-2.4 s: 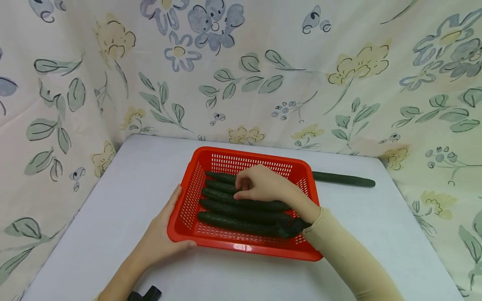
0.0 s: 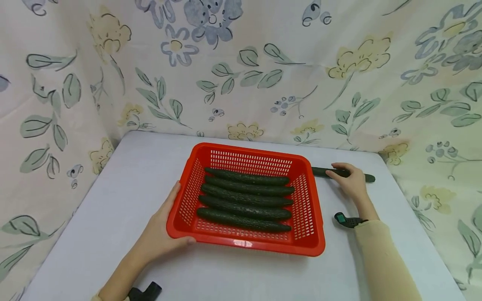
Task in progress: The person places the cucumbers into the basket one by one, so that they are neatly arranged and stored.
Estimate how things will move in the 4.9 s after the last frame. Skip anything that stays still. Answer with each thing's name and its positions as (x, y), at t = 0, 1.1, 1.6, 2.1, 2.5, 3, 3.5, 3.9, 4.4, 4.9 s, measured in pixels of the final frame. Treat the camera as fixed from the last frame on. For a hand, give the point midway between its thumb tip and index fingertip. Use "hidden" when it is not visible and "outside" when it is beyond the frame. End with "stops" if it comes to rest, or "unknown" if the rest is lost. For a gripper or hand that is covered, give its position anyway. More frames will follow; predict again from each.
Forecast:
long dark green cucumber: (338, 174) (339, 175) (340, 176) (343, 164) (341, 156) (330, 150) (304, 144) (272, 147) (247, 154) (251, 166)
right hand: (331, 167) (333, 174) (334, 174) (340, 162) (338, 154) (325, 148) (302, 142) (268, 146) (242, 155) (242, 166)

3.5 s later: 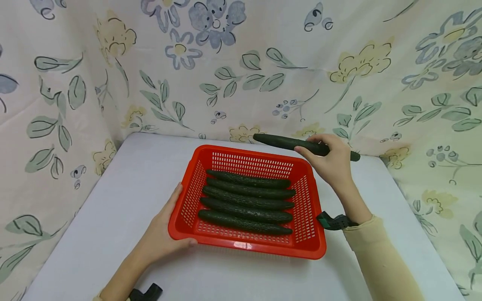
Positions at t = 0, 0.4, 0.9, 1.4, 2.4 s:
long dark green cucumber: (306, 146) (275, 148) (249, 156) (253, 167) (252, 174)
right hand: (303, 145) (270, 148) (244, 157) (244, 168) (245, 171)

